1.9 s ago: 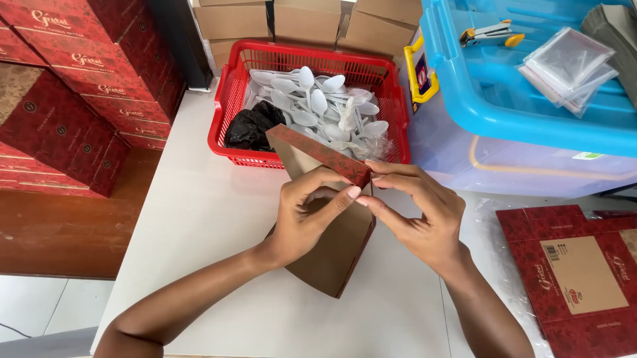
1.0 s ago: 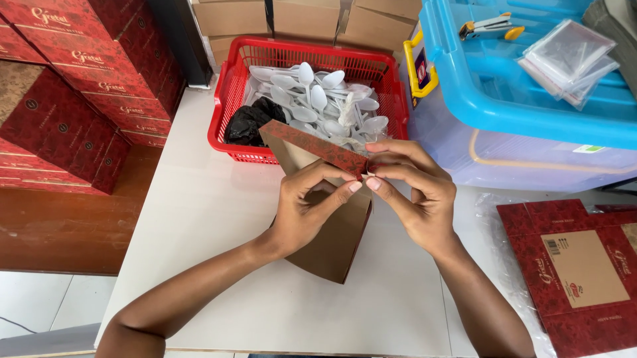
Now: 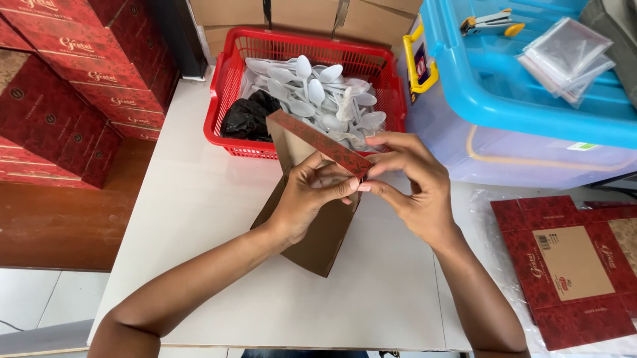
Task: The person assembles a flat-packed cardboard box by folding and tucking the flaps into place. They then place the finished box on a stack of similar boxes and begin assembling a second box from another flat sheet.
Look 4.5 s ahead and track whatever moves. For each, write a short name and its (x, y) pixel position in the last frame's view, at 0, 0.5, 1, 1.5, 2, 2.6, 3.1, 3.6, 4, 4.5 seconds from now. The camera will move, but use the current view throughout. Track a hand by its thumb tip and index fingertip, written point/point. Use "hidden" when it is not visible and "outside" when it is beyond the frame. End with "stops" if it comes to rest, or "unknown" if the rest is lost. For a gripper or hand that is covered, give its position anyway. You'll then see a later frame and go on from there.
red patterned cardboard box: (323, 221) (324, 211) (296, 195) (298, 187) (294, 179) (289, 178) (286, 177) (287, 174) (285, 176) (282, 179)
left hand: (358, 184)/(351, 169) (309, 146)/(324, 147) (374, 220)/(361, 220) (374, 214)/(372, 204) (375, 200)/(374, 198) (368, 200)/(367, 199) (360, 193)/(358, 193) (358, 192)/(356, 186) (353, 195)/(356, 186) (350, 188)/(354, 181)
right hand: (359, 181)/(370, 171) (368, 203)/(366, 186) (376, 220)/(370, 201) (381, 203)/(377, 189) (376, 186)/(379, 187) (368, 183)/(372, 196) (361, 184)/(369, 191) (368, 181)/(365, 182) (368, 187)/(362, 185) (367, 183)/(358, 178)

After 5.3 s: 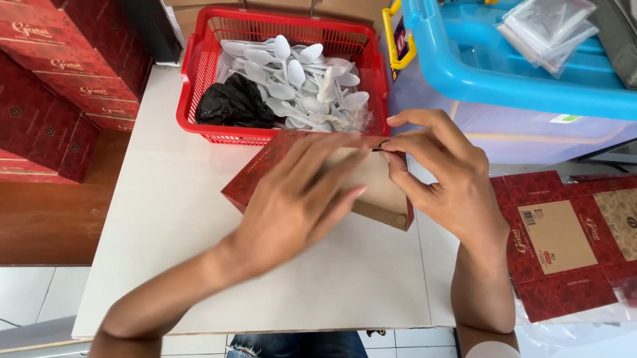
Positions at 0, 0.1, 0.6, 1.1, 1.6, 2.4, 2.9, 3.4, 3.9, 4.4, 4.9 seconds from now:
red patterned cardboard box: (363, 184) (359, 191) (340, 192) (350, 185) (344, 185) (347, 185) (341, 185) (330, 190) (324, 189) (323, 189) (318, 215)
left hand: (363, 187)/(365, 149) (377, 161)/(378, 139) (338, 116)/(356, 106) (352, 128)/(366, 122) (347, 130)/(358, 127) (330, 122)/(334, 114) (326, 149)/(316, 108) (286, 179)/(284, 158) (277, 175)/(280, 167) (273, 175)/(276, 158) (266, 187)/(282, 174)
right hand: (393, 149)/(388, 148) (397, 140)/(394, 135) (371, 200)/(367, 195) (367, 131)/(366, 121) (364, 132)/(364, 124) (342, 135)/(339, 120) (388, 208)/(404, 184) (373, 182)/(374, 175) (380, 182)/(375, 179) (379, 185)/(375, 174) (363, 205)/(356, 185)

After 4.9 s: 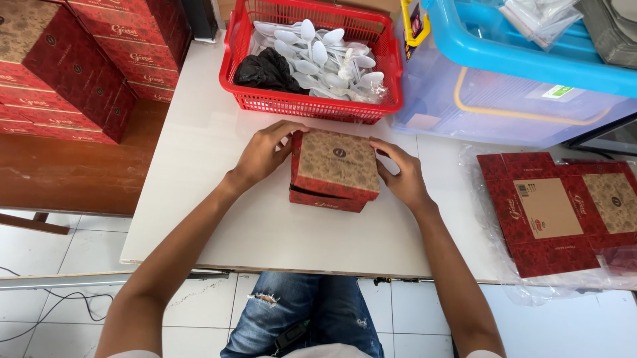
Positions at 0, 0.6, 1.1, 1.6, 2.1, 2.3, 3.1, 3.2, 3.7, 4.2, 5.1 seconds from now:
red patterned cardboard box: (335, 167) (325, 167) (327, 161) (329, 155) (321, 160) (319, 161) (311, 158) (310, 154) (291, 148) (277, 145) outside
left hand: (291, 141)/(306, 129) (292, 201)/(307, 177) (299, 201)/(308, 171) (344, 237)/(316, 155) (338, 221)/(318, 149) (338, 221)/(317, 149) (336, 212)/(309, 191) (334, 206)/(311, 188) (328, 196)/(318, 186) (320, 193)/(307, 183) outside
right hand: (374, 161)/(370, 141) (368, 210)/(367, 183) (367, 208)/(364, 185) (343, 211)/(347, 191) (342, 204)/(346, 187) (343, 204)/(346, 186) (343, 200)/(349, 183) (342, 199)/(347, 182) (337, 190)/(331, 176) (330, 192)/(321, 180) (331, 211)/(325, 203)

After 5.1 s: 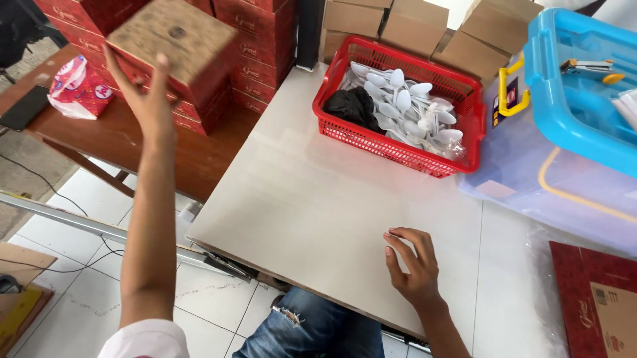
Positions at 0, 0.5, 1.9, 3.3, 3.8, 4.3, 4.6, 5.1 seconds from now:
red patterned cardboard box: (174, 48) (146, 22) hidden (199, 32) (199, 32) hidden hidden hidden
flat red and brown cardboard box sheet: (609, 308) (609, 308) outside hidden (424, 251) (358, 226) (330, 193) (338, 210)
left hand: (161, 55)/(103, 44) (146, 21)/(85, 11) (384, 203)/(390, 192) (374, 223)/(380, 222) (425, 254)/(439, 225) (391, 260)/(398, 242) (389, 241)/(397, 228) (387, 249)/(395, 235)
right hand: (390, 247)/(386, 238) (382, 247)/(377, 237) (559, 306)/(589, 302) unknown

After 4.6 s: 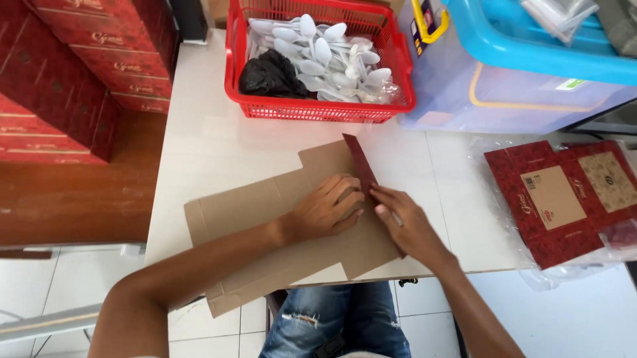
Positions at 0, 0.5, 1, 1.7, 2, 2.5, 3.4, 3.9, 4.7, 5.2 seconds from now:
flat red and brown cardboard box sheet: (299, 221) (301, 228) (301, 225) (311, 230) (329, 219) (362, 211) (337, 199) (330, 198) (359, 198) (331, 205)
left hand: (361, 214)/(364, 199) (359, 219)/(361, 202) (360, 222)/(364, 203) (367, 239)/(375, 206) (384, 237)/(391, 199) (350, 203)/(348, 200) (341, 200)/(345, 190) (341, 200)/(344, 190) (349, 203)/(329, 204) (302, 207)/(288, 207)
right hand: (378, 202)/(368, 190) (377, 181)/(366, 165) (378, 180)/(378, 175) (415, 225)/(410, 206) (409, 218)/(415, 198) (407, 217)/(402, 187) (365, 198)/(369, 167) (354, 249)/(374, 202) (405, 223)/(403, 198) (342, 233)/(358, 196)

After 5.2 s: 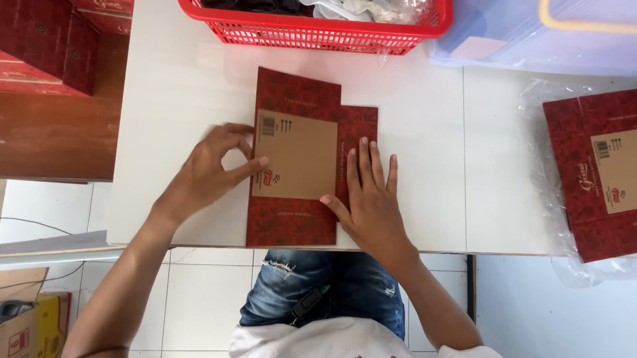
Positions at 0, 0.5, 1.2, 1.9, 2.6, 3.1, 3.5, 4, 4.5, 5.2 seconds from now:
flat red and brown cardboard box sheet: (309, 162) (303, 149) (299, 147) (341, 108) (317, 142) (312, 181) (308, 177) (302, 177) (295, 176) (290, 179)
left hand: (266, 163)/(253, 162) (325, 170)/(343, 139) (325, 165)/(340, 130) (163, 61)/(166, 28) (291, 152)/(286, 135) (375, 194)/(389, 153) (370, 176)/(385, 147) (364, 177)/(382, 147) (363, 177)/(370, 158) (364, 175)/(386, 149)
right hand: (319, 197)/(349, 152) (332, 183)/(356, 136) (329, 201)/(359, 151) (424, 167)/(447, 157) (389, 147)/(374, 138) (501, 119)/(423, 105) (423, 113)/(418, 110) (423, 110)/(418, 109) (405, 131)/(409, 117) (407, 167)/(405, 134)

